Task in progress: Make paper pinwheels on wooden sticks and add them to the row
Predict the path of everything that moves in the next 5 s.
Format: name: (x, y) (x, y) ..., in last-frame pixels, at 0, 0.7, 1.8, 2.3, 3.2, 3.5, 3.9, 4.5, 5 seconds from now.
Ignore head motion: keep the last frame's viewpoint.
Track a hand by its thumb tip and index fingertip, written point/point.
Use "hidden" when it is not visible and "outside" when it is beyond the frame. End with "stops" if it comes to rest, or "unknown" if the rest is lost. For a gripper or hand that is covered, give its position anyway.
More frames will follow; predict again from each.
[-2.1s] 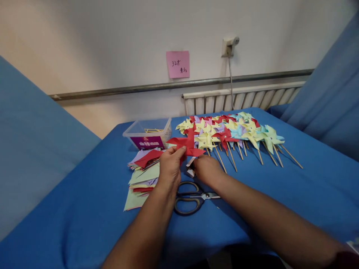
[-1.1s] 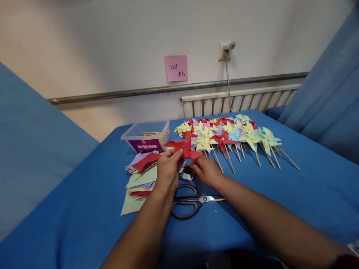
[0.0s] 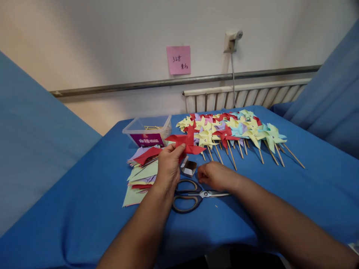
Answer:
red paper pinwheel: (187, 143) (185, 142) (186, 142) (187, 142) (187, 143) (188, 143) (188, 143) (186, 143) (198, 148)
small metal pin: hidden hidden hidden hidden hidden hidden hidden (193, 169) (202, 150)
left hand: (186, 145)/(183, 147) (185, 144)/(182, 147) (186, 145)/(182, 148) (187, 145)/(183, 147) (187, 146)/(184, 148) (188, 146)/(184, 148) (188, 146)/(184, 148) (187, 146)/(183, 149) (199, 151)/(195, 156)
right hand: (202, 180)/(201, 181) (207, 178)/(203, 178) (206, 175)/(202, 176) (204, 176)/(199, 178) (204, 176)/(200, 177) (205, 177)/(202, 178) (206, 175)/(202, 177) (197, 170)/(194, 172) (205, 152)/(203, 151)

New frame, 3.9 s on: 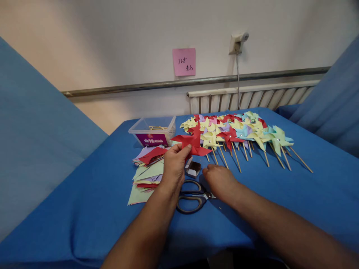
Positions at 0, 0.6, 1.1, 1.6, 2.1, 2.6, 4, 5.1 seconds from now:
red paper pinwheel: (193, 143) (191, 143) (203, 148) (204, 149) (204, 149) (204, 149) (204, 150) (193, 145)
small metal pin: hidden (198, 170) (206, 151) (207, 152) (208, 151) (208, 150) (209, 150) (214, 148)
left hand: (193, 146)/(189, 148) (192, 146)/(187, 149) (204, 152)/(199, 156) (206, 152)/(202, 156) (208, 153)/(203, 155) (208, 153)/(204, 155) (207, 152)/(202, 156) (195, 145)/(191, 149)
right hand: (210, 176)/(206, 178) (202, 171)/(199, 172) (210, 152)/(208, 152) (209, 153)/(207, 153) (209, 152)/(209, 152) (209, 153)/(208, 153) (211, 152)/(210, 153) (218, 152)/(215, 152)

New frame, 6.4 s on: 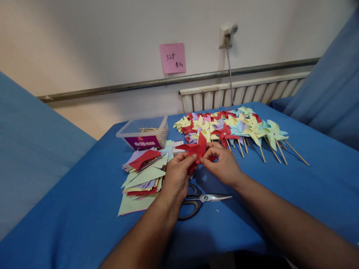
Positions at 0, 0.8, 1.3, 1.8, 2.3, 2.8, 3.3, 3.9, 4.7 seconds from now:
red paper pinwheel: (197, 152) (197, 151) (201, 152) (188, 147) (188, 147) (187, 147) (195, 149) (197, 150) (197, 150)
left hand: (200, 155)/(193, 158) (199, 154)/(195, 157) (202, 156)/(196, 159) (189, 150)/(184, 151) (189, 150)/(184, 151) (188, 150)/(184, 151) (195, 153)/(191, 155) (198, 155)/(195, 156) (198, 156)/(195, 158)
right hand: (202, 159)/(205, 163) (200, 157)/(206, 158) (200, 154)/(207, 147) (202, 168)/(200, 170) (204, 182)/(201, 185) (205, 181)/(203, 186) (200, 156)/(200, 158) stops

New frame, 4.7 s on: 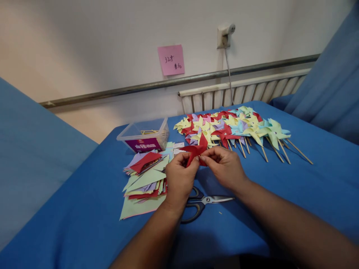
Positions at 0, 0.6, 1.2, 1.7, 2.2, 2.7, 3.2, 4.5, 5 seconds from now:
red paper pinwheel: (198, 152) (198, 153) (200, 153) (199, 153) (202, 148) (189, 146) (191, 151) (217, 182) (214, 176)
left hand: (199, 157)/(196, 160) (201, 159)/(199, 160) (203, 157)/(198, 158) (202, 156)/(197, 158) (203, 162)/(200, 148) (196, 155)/(196, 151) (194, 153)/(192, 156) (230, 185)/(224, 185) unknown
right hand: (202, 157)/(201, 159) (200, 155)/(204, 152) (200, 154)/(201, 153) (199, 155)/(202, 156) (207, 151)/(206, 153) (194, 166)/(190, 150) (201, 157)/(199, 155) (147, 134)/(146, 130) (152, 144)/(150, 141)

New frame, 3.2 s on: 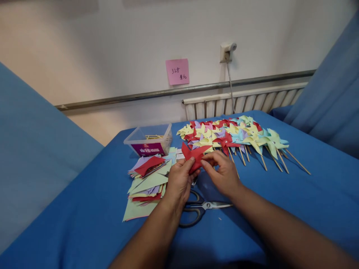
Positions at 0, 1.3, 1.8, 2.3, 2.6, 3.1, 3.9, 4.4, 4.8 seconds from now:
red paper pinwheel: (194, 156) (218, 188) (215, 182) (212, 176) (211, 173) (200, 151) stops
wooden stick: hidden hidden hidden hidden (190, 137) (212, 166) (210, 173) (206, 173) (205, 173)
left hand: (197, 158)/(195, 161) (231, 191)/(224, 190) unknown
right hand: (203, 162)/(202, 160) (152, 138)/(152, 135) (156, 148)/(155, 145) (148, 132)/(148, 132) (180, 122)/(179, 125) (208, 155)/(209, 158) (204, 162)/(206, 165) stops

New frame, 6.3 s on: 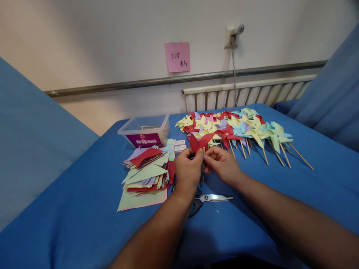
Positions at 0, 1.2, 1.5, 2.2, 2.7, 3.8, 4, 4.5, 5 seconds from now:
red paper pinwheel: (200, 143) (203, 146) (208, 149) (208, 150) (207, 150) (198, 143) (199, 141) (201, 136) (200, 142)
wooden stick: (204, 166) (205, 165) (209, 171) (210, 171) (209, 171) (206, 160) (207, 157) (210, 155) (210, 164)
left hand: (202, 149)/(202, 158) (208, 149)/(204, 149) (211, 153)/(207, 153) (213, 155)/(208, 151) (211, 154)/(207, 152) (203, 146)/(200, 145) (204, 147)/(201, 144) (197, 143)/(198, 142) (201, 144)/(196, 141)
right hand: (200, 156)/(206, 160) (211, 146)/(213, 147) (209, 146)/(210, 148) (207, 149)/(208, 148) (206, 149)/(207, 149) (201, 154)/(203, 155) (202, 151)/(206, 154) (207, 148)/(206, 151) (206, 156)/(204, 159)

